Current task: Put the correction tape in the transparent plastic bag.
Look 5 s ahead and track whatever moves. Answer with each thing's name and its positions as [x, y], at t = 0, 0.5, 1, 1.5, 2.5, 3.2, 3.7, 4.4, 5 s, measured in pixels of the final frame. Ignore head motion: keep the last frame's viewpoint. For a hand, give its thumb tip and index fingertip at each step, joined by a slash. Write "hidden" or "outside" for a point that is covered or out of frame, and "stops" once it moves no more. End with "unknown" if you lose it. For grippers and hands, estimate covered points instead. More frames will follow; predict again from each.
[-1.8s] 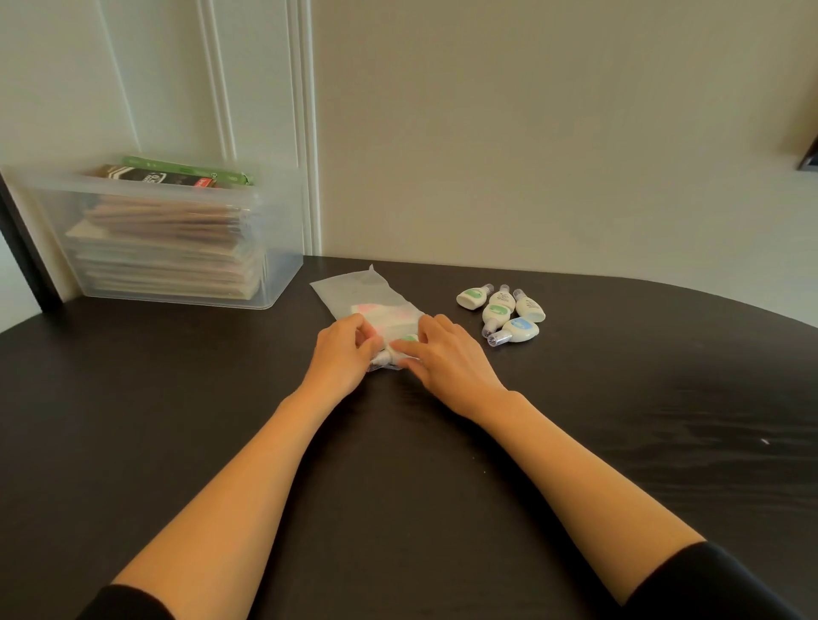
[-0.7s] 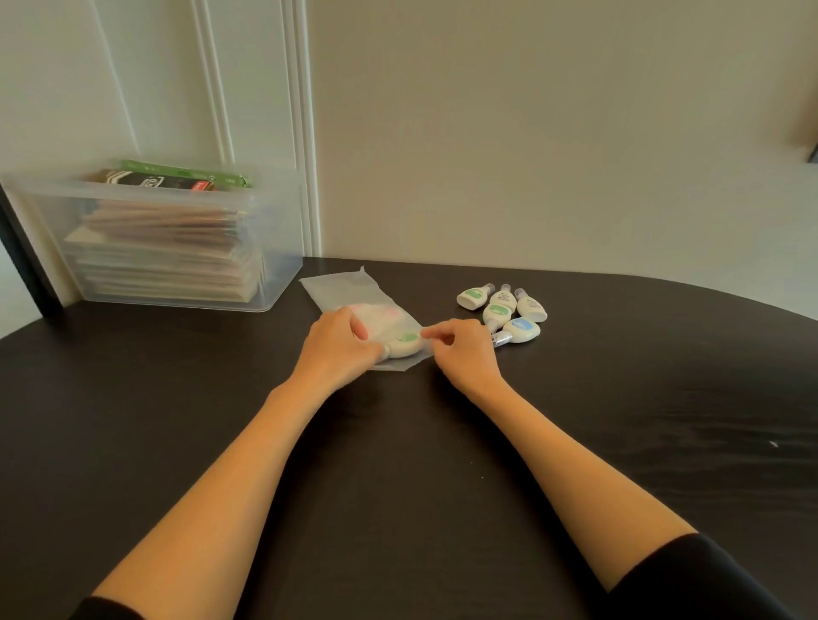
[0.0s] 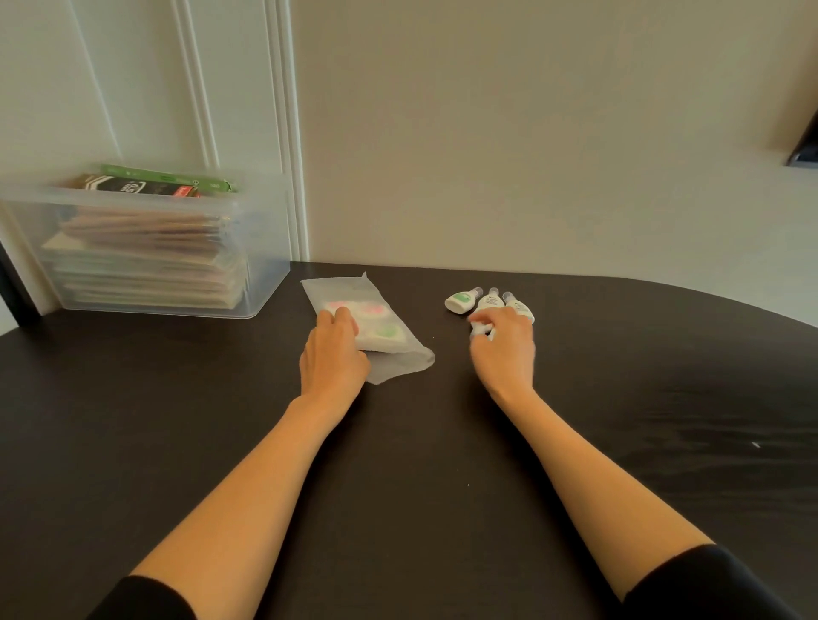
translucent plastic bag: [366, 325] [364, 325] [362, 326] [354, 319] [354, 323] [373, 333] [390, 364] [396, 372] [394, 361]
green-label white correction tape: [382, 336] [382, 336] [382, 336] [382, 336] hidden hidden hidden [406, 363] [410, 355]
blue-label white correction tape: [498, 331] [493, 345] [460, 353] [408, 349] [374, 356] [376, 357] [378, 365] [380, 374] [373, 367]
pink-label white correction tape: [346, 309] [346, 309] [346, 309] [346, 309] [339, 309] [358, 307] [379, 321] [376, 306] [374, 297]
left hand: [346, 343]/[351, 322] [349, 367]/[351, 325] [355, 336]/[353, 342] [362, 329]/[367, 319] [384, 356]/[355, 343] [364, 353]/[349, 349] [393, 362]/[384, 384] [385, 330]/[384, 325] [385, 320]/[381, 324]
right hand: [484, 334]/[469, 318] [490, 347]/[495, 332] [441, 340]/[438, 335] [397, 351]/[416, 354] [403, 358]/[417, 351] [412, 368]/[420, 379] [435, 363]/[435, 395] [403, 319]/[398, 330] [396, 307]/[394, 318]

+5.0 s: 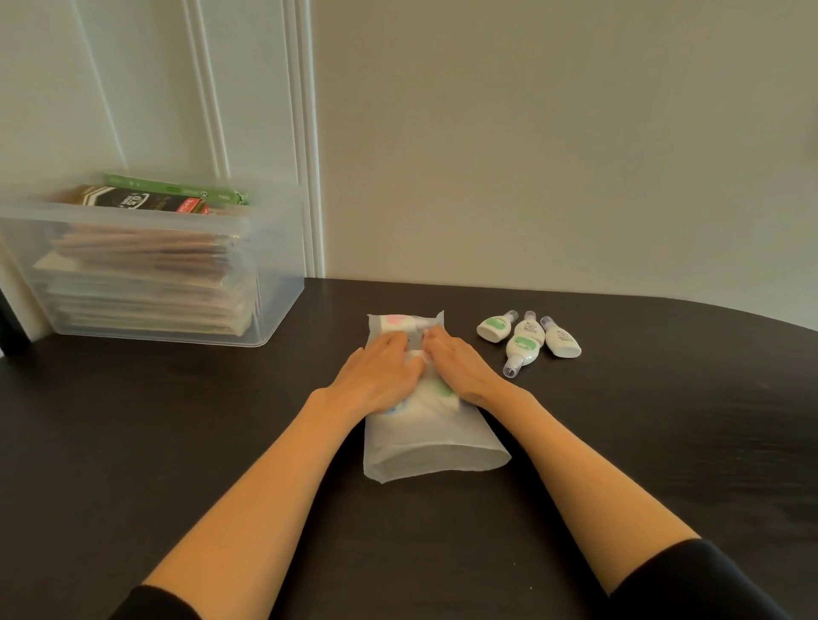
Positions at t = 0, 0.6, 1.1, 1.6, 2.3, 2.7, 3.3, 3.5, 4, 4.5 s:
translucent plastic bag: [422, 399] [419, 394] [418, 389] [419, 387] [412, 384] [414, 378] [417, 377] [414, 379] [419, 379] [417, 372]
green-label white correction tape: [441, 394] hidden hidden [436, 375] hidden hidden hidden hidden [429, 382] [431, 363]
blue-label white correction tape: [397, 407] hidden hidden [399, 397] [398, 393] [397, 389] [397, 387] [399, 387] [405, 387] [411, 388]
pink-label white correction tape: hidden [425, 350] [420, 329] [417, 323] [417, 322] [417, 319] hidden hidden hidden hidden
pink-label white correction tape: hidden hidden hidden [402, 361] [396, 354] [396, 339] [403, 333] [398, 336] stops
left hand: [413, 353]/[407, 356] [396, 357]/[409, 355] [399, 352]/[404, 349] [388, 357]/[395, 334] [388, 355]/[382, 384] [383, 361]/[386, 363] [387, 350]/[386, 341] [400, 367]/[398, 369] [405, 367]/[409, 361] [399, 372]/[418, 367]
right hand: [424, 337]/[420, 347] [442, 357]/[428, 362] [433, 350]/[422, 359] [442, 349]/[426, 340] [432, 363]/[417, 367] [428, 354]/[409, 356] [453, 358]/[432, 354] [444, 371]/[420, 374] [458, 359]/[443, 371] [453, 378]/[456, 399]

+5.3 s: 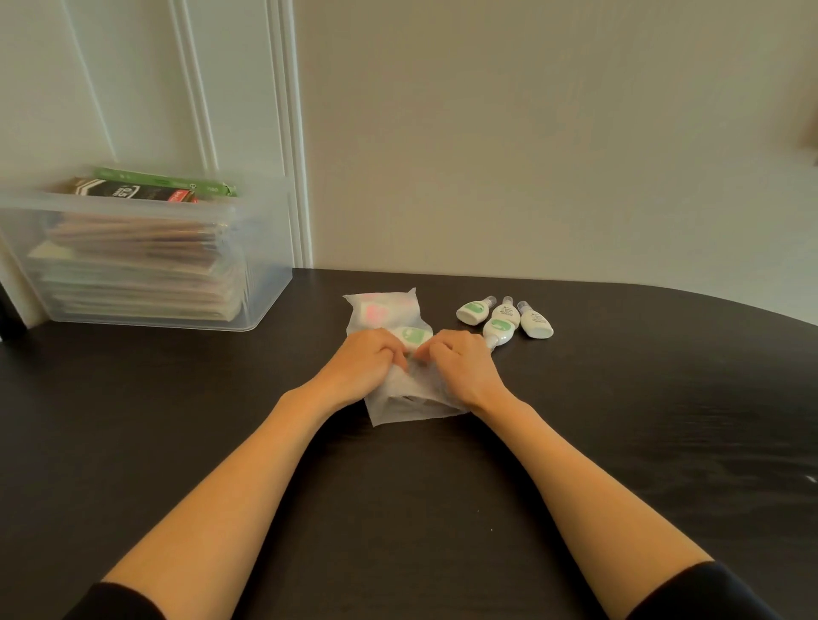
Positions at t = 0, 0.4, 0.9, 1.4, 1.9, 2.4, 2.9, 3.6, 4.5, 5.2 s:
green-label white correction tape: [412, 336] [408, 330] [410, 319] [403, 317] [403, 318] [410, 319] stops
blue-label white correction tape: hidden hidden hidden [386, 376] [384, 371] [386, 368] [390, 364] [405, 351] [392, 339] [393, 333]
left hand: [385, 347]/[405, 372] [391, 343]/[408, 339] [399, 343]/[411, 348] [388, 329]/[387, 308] [383, 326]/[383, 305] [391, 357]/[388, 361] [401, 391]/[398, 381] [400, 347]/[391, 364] [403, 374]/[418, 344] [383, 350]/[401, 340]
right hand: [434, 340]/[415, 358] [439, 335]/[426, 345] [437, 342]/[430, 356] [416, 342]/[405, 319] [415, 341]/[406, 313] [438, 366]/[420, 373] [444, 393]/[422, 372] [450, 368]/[456, 396] [445, 361]/[430, 366] [437, 348]/[415, 340]

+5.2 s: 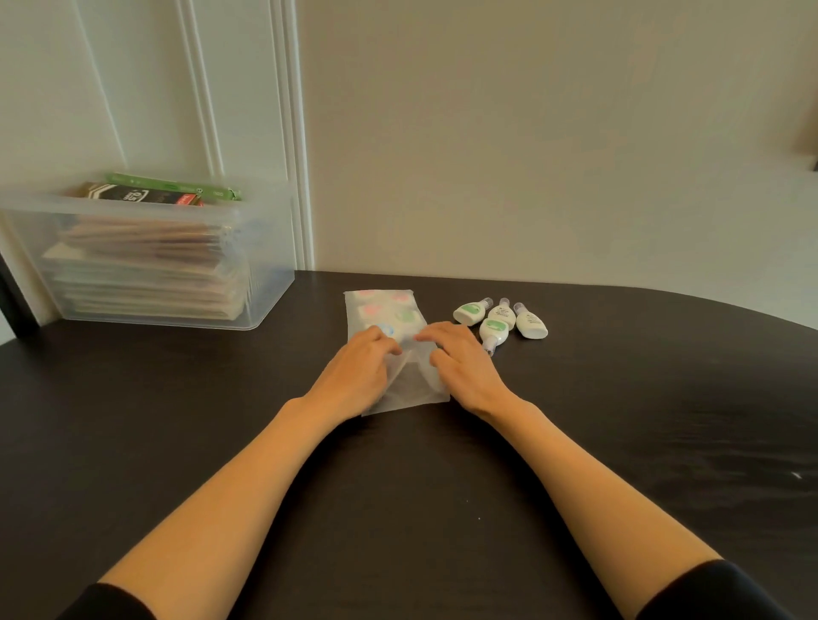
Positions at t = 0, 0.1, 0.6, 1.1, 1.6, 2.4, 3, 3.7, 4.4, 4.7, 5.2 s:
translucent plastic bag: [396, 348] [396, 347] [396, 342] [396, 343] [401, 344] [404, 344] [397, 328] [393, 352] [397, 355] [400, 351] [403, 348]
blue-label white correction tape: [390, 332] [386, 332] [387, 329] [387, 329] hidden hidden hidden [388, 343] [385, 349] [387, 351] [392, 353]
green-label white correction tape: [493, 332] [493, 332] [493, 331] [483, 346] [482, 356] [413, 356] hidden hidden hidden hidden hidden
left hand: [379, 348]/[398, 339] [378, 355]/[394, 336] [425, 369]/[402, 317] [394, 361]/[392, 319] [390, 331]/[387, 341] [400, 306]/[408, 315] [411, 287]/[413, 296] [402, 378]/[390, 395] [381, 324]/[378, 308] [405, 328]/[402, 301] [398, 319]/[387, 317]
right hand: [432, 347]/[412, 339] [427, 351]/[407, 349] [491, 340]/[480, 339] [486, 352]/[464, 328] [489, 365]/[491, 368] [422, 424]/[413, 380] [422, 338]/[403, 324] [442, 388]/[415, 387] [395, 334]/[420, 332] [411, 325]/[425, 341] [409, 345]/[420, 353]

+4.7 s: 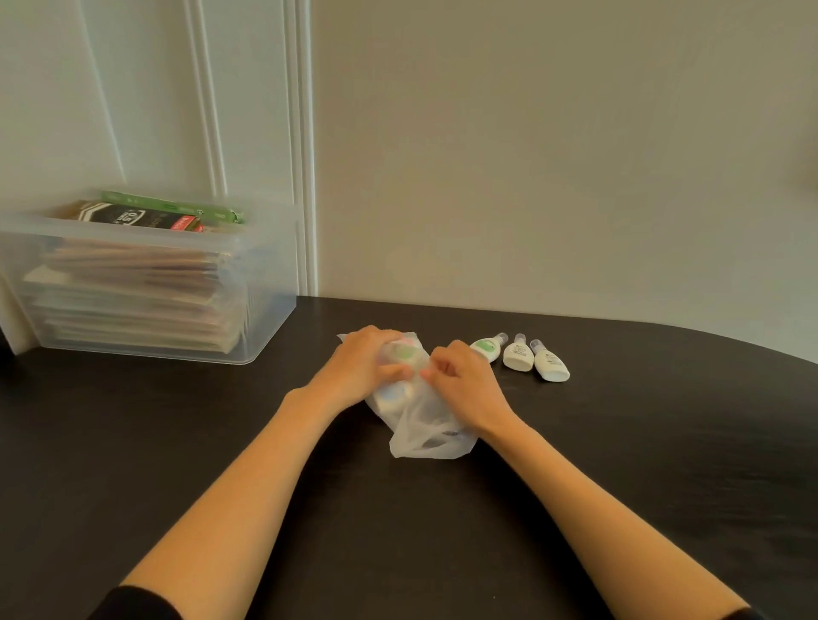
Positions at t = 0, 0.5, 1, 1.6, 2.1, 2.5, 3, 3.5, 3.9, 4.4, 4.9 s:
translucent plastic bag: [409, 394] [413, 391] [413, 388] [406, 387] [407, 384] [402, 383] [382, 426] [424, 425] [433, 426] [419, 420] [418, 421]
green-label white correction tape: [403, 353] [410, 349] [410, 341] [410, 335] [410, 334] [406, 330] [425, 358] [426, 350] [428, 347] [430, 350] [435, 347]
blue-label white correction tape: [394, 392] [400, 395] [399, 393] [400, 389] [401, 385] [386, 399] [366, 418] [399, 428] [409, 427] hidden hidden
left hand: [415, 369]/[412, 337] [407, 357]/[396, 355] [389, 362]/[411, 353] [391, 351]/[401, 342] [391, 349]/[402, 340] [394, 347]/[402, 334] [429, 378]/[422, 346] [424, 369]/[410, 315] [438, 358]/[421, 322] [432, 359]/[425, 327] [413, 368]/[395, 320]
right hand: [422, 365]/[438, 385] [420, 388]/[433, 400] [426, 388]/[431, 401] [418, 371]/[413, 364] [425, 358]/[413, 352] [404, 360]/[406, 353] [457, 374]/[438, 391] [428, 367]/[446, 333] [440, 360]/[455, 372] [452, 361]/[453, 368] [429, 358]/[441, 350]

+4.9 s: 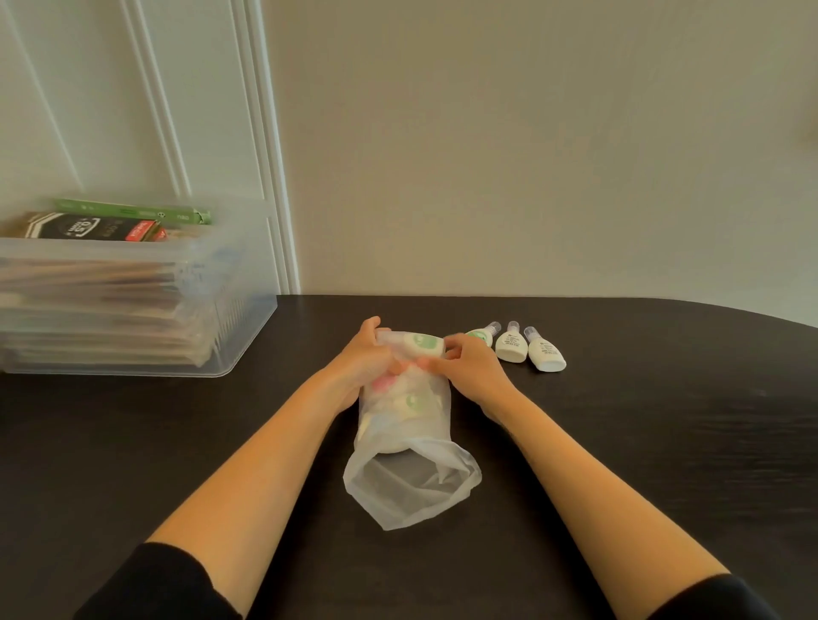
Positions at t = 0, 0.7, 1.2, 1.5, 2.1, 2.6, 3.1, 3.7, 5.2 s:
translucent plastic bag: [408, 423] [403, 428] [412, 407] [413, 388] [413, 382] [412, 384] [413, 386] [403, 360] [413, 413]
green-label white correction tape: [423, 343] [420, 341] [413, 329] [407, 320] [417, 322] [415, 325] [415, 325] [415, 325] [431, 356]
blue-label white correction tape: hidden [383, 425] [390, 409] [390, 391] [394, 392] [400, 411] hidden hidden hidden
pink-label white correction tape: [511, 345] [511, 345] [512, 341] [513, 338] [499, 369] [446, 464] [417, 405] [415, 370] hidden
pink-label white correction tape: [385, 382] [382, 382] [405, 347] [404, 342] [411, 345] hidden hidden hidden [407, 387]
green-label white correction tape: [482, 336] [482, 336] [482, 336] [482, 336] [461, 346] stops
left hand: [400, 367]/[380, 317] [434, 355]/[424, 336] [413, 335]/[402, 303] [402, 327]/[367, 310] [440, 423]/[408, 350] [379, 373]/[383, 403] [396, 361]/[397, 368] [399, 360]/[399, 393] [397, 385]/[370, 421]
right hand: [415, 357]/[429, 346] [438, 355]/[438, 364] [482, 339]/[469, 334] [484, 356]/[496, 337] [495, 374]/[486, 364] [448, 461]/[445, 465] [417, 410]/[423, 398] [424, 363]/[431, 353] [467, 420]/[457, 430]

